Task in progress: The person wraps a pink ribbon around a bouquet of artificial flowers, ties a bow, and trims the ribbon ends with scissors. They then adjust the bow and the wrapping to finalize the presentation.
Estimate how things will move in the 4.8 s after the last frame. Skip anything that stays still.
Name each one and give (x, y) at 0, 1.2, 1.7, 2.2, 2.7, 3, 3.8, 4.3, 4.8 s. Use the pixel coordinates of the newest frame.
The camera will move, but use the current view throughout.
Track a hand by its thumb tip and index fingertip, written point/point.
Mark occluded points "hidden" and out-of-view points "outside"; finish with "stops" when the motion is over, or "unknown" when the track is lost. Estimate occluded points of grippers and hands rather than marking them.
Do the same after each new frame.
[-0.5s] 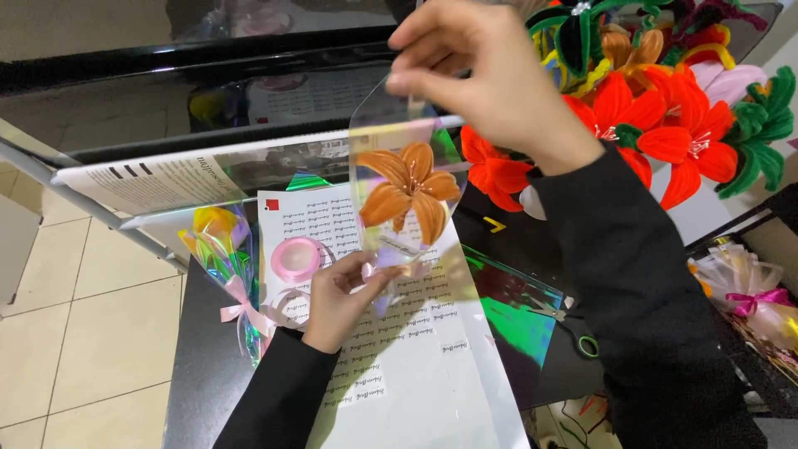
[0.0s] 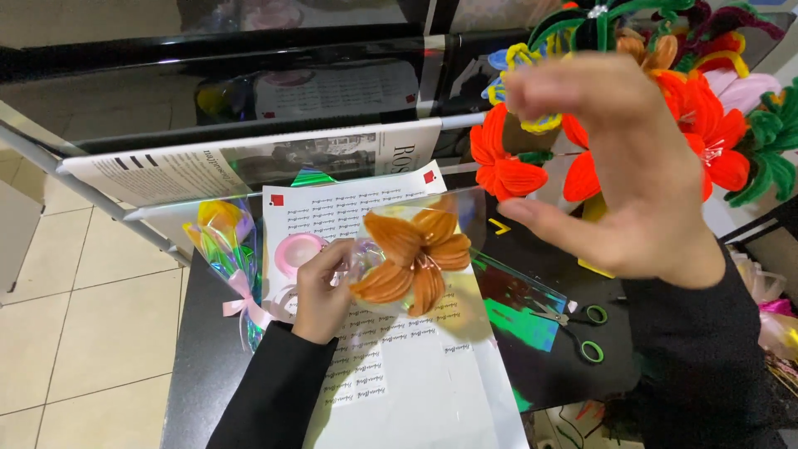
orange lily bouquet in iridescent wrap: (407, 262) (450, 272) (454, 278) (454, 281) (447, 263) (370, 209) (345, 175) stops
left hand: (368, 263)/(371, 247) (364, 264)/(368, 249) (371, 269)/(374, 258) (370, 270)/(374, 259) (357, 260)/(353, 245) (347, 253)/(341, 236) (353, 243)/(351, 231) (360, 238)/(353, 228) (356, 246)/(360, 239)
right hand: (507, 197)/(540, 97) (508, 292)/(460, 243) (489, 294)/(440, 255) (465, 300)/(425, 256) (533, 286)/(495, 231) (566, 212)/(573, 169) (383, 193)/(378, 193) (383, 199)/(359, 176) (410, 152)/(413, 141)

